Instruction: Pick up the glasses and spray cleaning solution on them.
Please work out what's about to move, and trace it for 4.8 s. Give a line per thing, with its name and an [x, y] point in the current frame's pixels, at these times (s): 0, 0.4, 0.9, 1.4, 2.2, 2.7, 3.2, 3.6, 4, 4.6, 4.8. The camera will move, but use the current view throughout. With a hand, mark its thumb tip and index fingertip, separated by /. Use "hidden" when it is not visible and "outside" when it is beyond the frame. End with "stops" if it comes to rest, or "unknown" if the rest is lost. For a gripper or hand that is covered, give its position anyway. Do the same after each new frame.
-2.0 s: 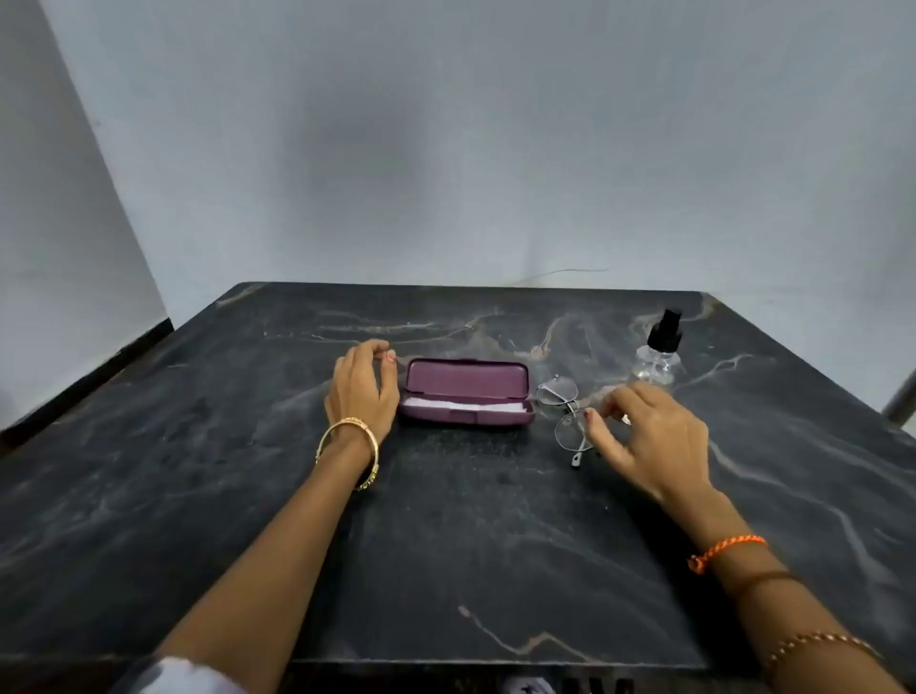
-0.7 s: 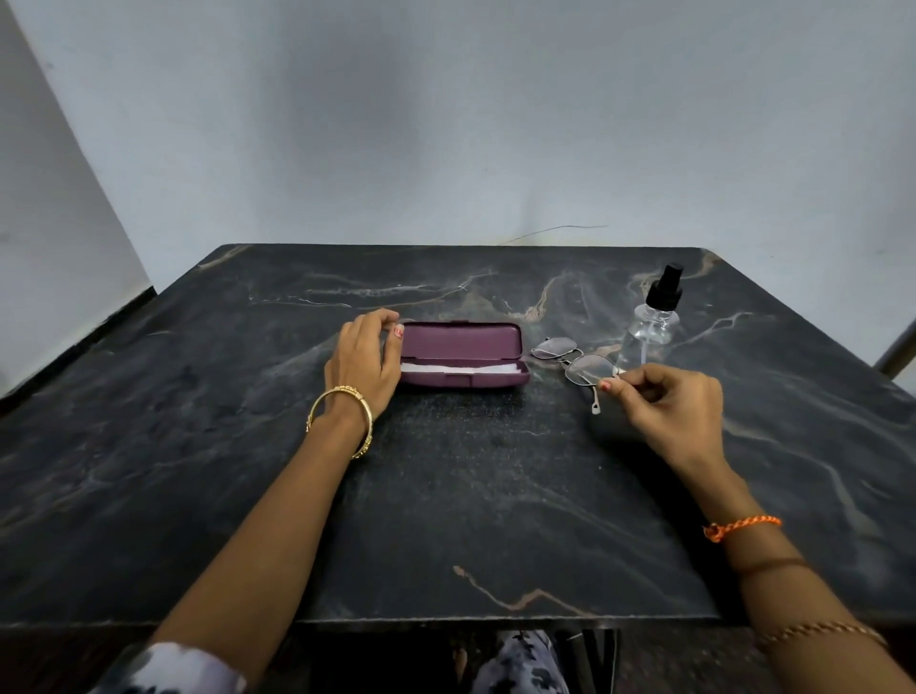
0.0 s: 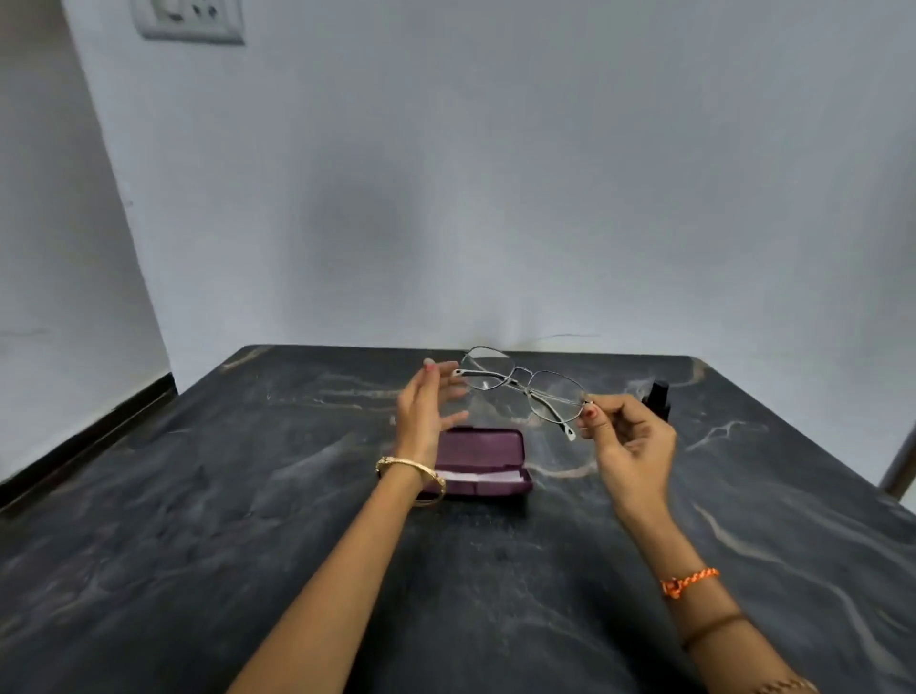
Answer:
wire-frame eyeglasses: [521, 389] [513, 394] [518, 406] [533, 392] [551, 395] [549, 391] [537, 384] [531, 380] [534, 383] [526, 379] [525, 377]
clear spray bottle with black nozzle: [655, 403] [655, 403] [655, 403] [655, 403] [655, 403] [655, 403] [629, 422] [598, 414] [559, 431] [603, 424] [598, 428]
left hand: [432, 359]/[458, 366] [447, 378]/[461, 375] [454, 395]/[463, 389] [472, 378]/[471, 371] [478, 386]/[480, 369] [478, 386]/[477, 368] [466, 382]/[463, 360] [461, 381]/[457, 358] [465, 384]/[463, 362] [456, 380]/[449, 360] [456, 380]/[449, 359]
right hand: [582, 407]/[578, 404] [569, 410]/[564, 408] [574, 406]/[570, 396] [595, 393]/[591, 384] [619, 392]/[613, 378] [631, 388]/[655, 365] [612, 444]/[644, 370] [571, 418]/[605, 354] [541, 449]/[546, 374] [573, 430]/[604, 361] [577, 430]/[599, 364]

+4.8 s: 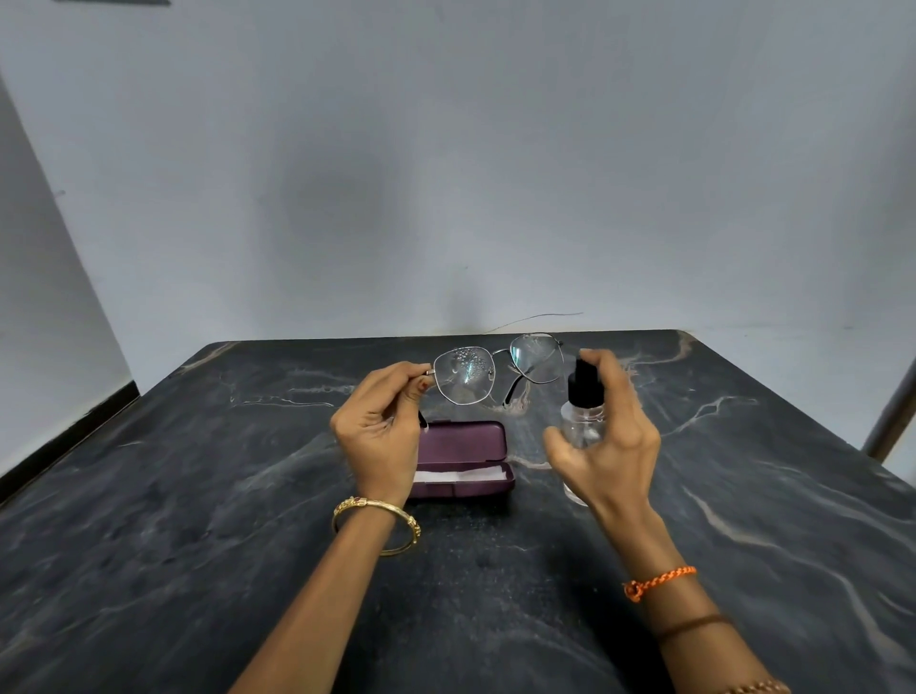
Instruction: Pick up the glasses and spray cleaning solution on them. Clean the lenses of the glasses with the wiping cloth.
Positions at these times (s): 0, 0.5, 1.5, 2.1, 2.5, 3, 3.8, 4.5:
wire-frame eyeglasses: [501, 366] [493, 366] [448, 338] [344, 374] [333, 363] [340, 361] [365, 374] [395, 385]
clear spray bottle with black nozzle: [581, 424] [613, 415] [610, 432] stops
white wiping cloth: [459, 475] [459, 475] [459, 475] [459, 475] [459, 475] [454, 469] [485, 394] [490, 382]
left hand: [424, 373]/[414, 351] [416, 374]/[403, 349] [370, 352]/[352, 331] [274, 393]/[268, 376] [261, 384]/[246, 363] [268, 378]/[255, 363] [288, 379]/[275, 360] [317, 388]/[310, 369]
right hand: [559, 421]/[581, 348] [580, 426]/[630, 350] [575, 397]/[634, 362] [471, 455]/[479, 463] [472, 476]/[496, 473] [481, 453]/[488, 466] [497, 379]/[480, 381] [511, 375]/[469, 369]

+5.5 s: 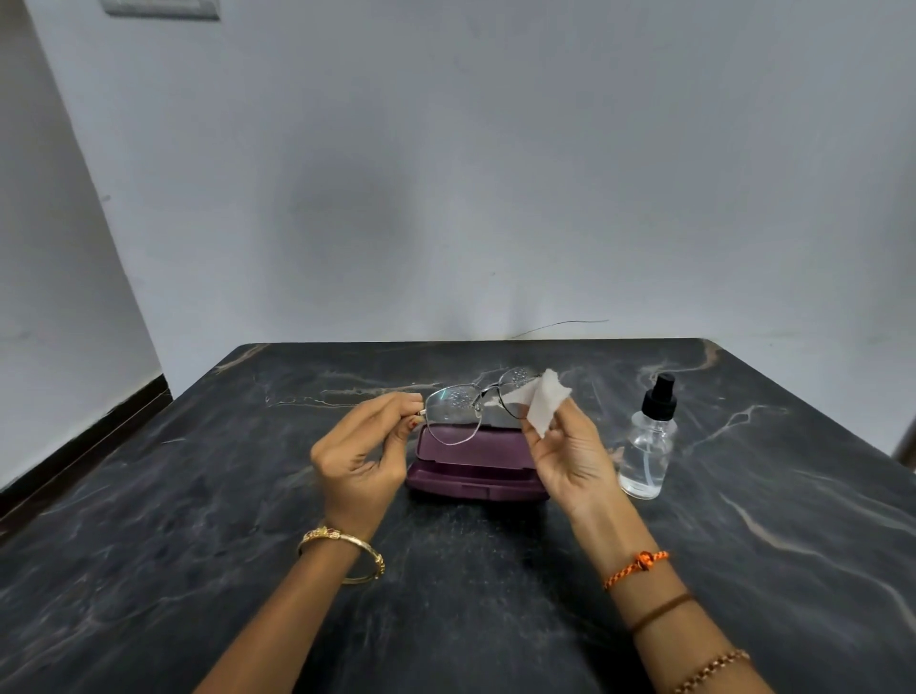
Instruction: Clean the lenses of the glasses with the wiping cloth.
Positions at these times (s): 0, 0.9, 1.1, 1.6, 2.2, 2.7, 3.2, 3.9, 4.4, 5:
wire-frame eyeglasses: [485, 402] [504, 410] [506, 414] [507, 411] [510, 408] [495, 404] stops
white wiping cloth: [541, 398] [535, 397] [540, 402] [538, 392] [556, 395] [538, 413] [528, 410] [544, 399] [542, 411] [527, 412]
left hand: [410, 408]/[409, 390] [435, 411]/[439, 404] [437, 419]/[439, 412] [431, 422]/[437, 414] [431, 422]/[437, 407] [406, 412]/[417, 401] [421, 419]/[430, 412] [418, 420]/[430, 424] [414, 418]/[428, 413] [415, 418]/[424, 417]
right hand: [539, 386]/[538, 381] [549, 377]/[535, 375] [548, 378]/[535, 376] [547, 370]/[540, 366] [564, 365]/[557, 369] [541, 382]/[527, 391] [532, 383]/[519, 387] [557, 370]/[544, 372] [546, 383]/[531, 395] [527, 385]/[522, 384]

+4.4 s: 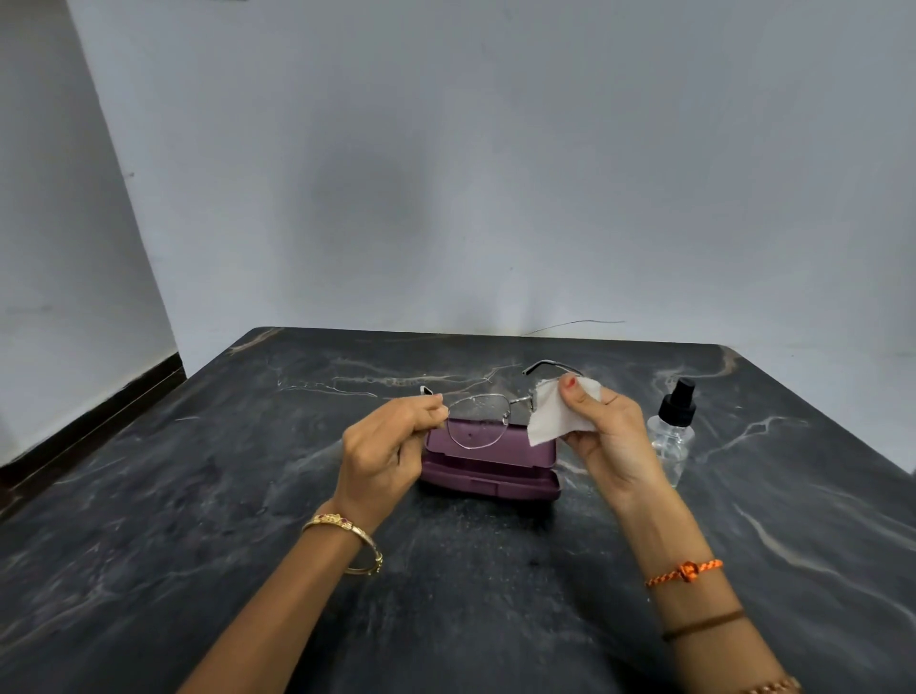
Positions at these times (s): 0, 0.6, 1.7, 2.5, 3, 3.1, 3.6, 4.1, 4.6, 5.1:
wire-frame eyeglasses: [514, 409] [509, 407] [498, 404] [509, 410] [505, 404] [502, 400] [468, 375] [470, 364] [479, 376] [534, 392]
white wiping cloth: [557, 409] [540, 410] [536, 416] [546, 405] [552, 427] [551, 423] [538, 402] [503, 417] [491, 421] [491, 416]
left hand: [426, 410]/[441, 405] [428, 409]/[437, 408] [409, 402]/[425, 396] [428, 415]/[443, 411] [402, 406]/[426, 391] [403, 402]/[420, 388] [381, 378]/[388, 369] [392, 383]/[397, 371] [402, 396]/[409, 385] [426, 426]/[449, 411]
right hand: [563, 381]/[547, 393] [544, 383]/[538, 381] [538, 384]/[527, 387] [553, 372]/[548, 375] [538, 398]/[530, 412] [542, 393]/[528, 405] [560, 372]/[532, 380] [529, 389]/[496, 397] [524, 397]/[476, 401] [522, 401]/[472, 386]

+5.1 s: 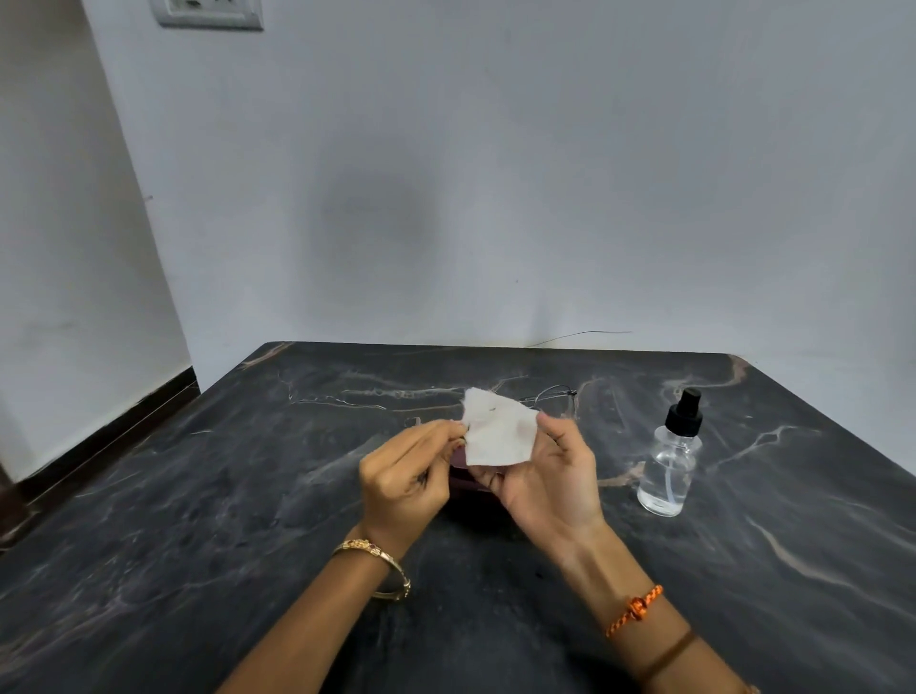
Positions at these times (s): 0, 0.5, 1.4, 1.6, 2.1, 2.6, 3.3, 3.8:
wire-frame eyeglasses: [540, 403] [548, 408] [558, 406] [554, 403] [542, 423] [538, 403] [534, 406] [553, 421]
white wiping cloth: [498, 428] [507, 419] [515, 413] [508, 418] [498, 428] [504, 434] [498, 437] [509, 426]
left hand: [434, 438]/[456, 424] [450, 435]/[466, 424] [456, 432]/[464, 427] [454, 431]/[462, 422] [437, 434]/[458, 426] [436, 425]/[451, 414] [438, 424]/[453, 410] [459, 434]/[473, 431]
right hand: [528, 412]/[478, 398] [503, 414]/[480, 411] [512, 409]/[495, 413] [507, 407]/[490, 412] [491, 430]/[477, 412] [495, 423]/[485, 426] [483, 433]/[481, 422] [490, 425]/[484, 407]

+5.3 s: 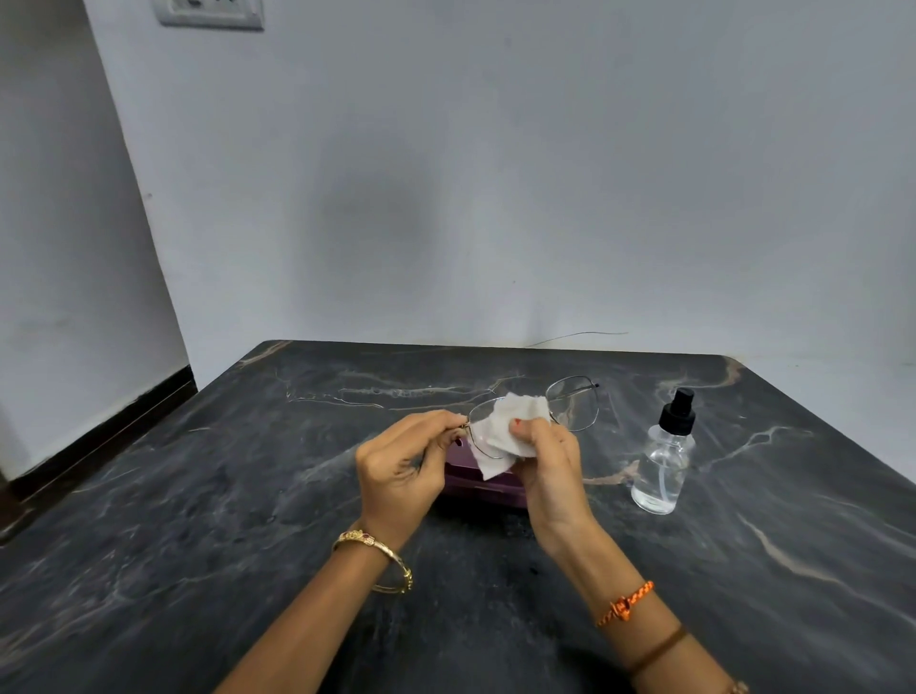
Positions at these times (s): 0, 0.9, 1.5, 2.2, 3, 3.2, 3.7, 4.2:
wire-frame eyeglasses: [544, 406] [528, 411] [426, 356] [446, 377] [449, 382] [455, 386] [504, 422] [503, 422]
white wiping cloth: [505, 431] [485, 446] [572, 417] [572, 466] [575, 507] stops
left hand: [454, 419]/[459, 412] [427, 416]/[439, 407] [358, 378]/[351, 365] [372, 390]/[371, 372] [371, 391]/[371, 375] [380, 392]/[379, 378] [411, 421]/[430, 401] [422, 412]/[426, 395]
right hand: [500, 421]/[494, 426] [483, 435]/[465, 433] [578, 415]/[579, 447] [583, 433]/[571, 415] [586, 454]/[578, 449] [571, 418]/[560, 414] [563, 400]/[544, 400] [558, 401]/[550, 398]

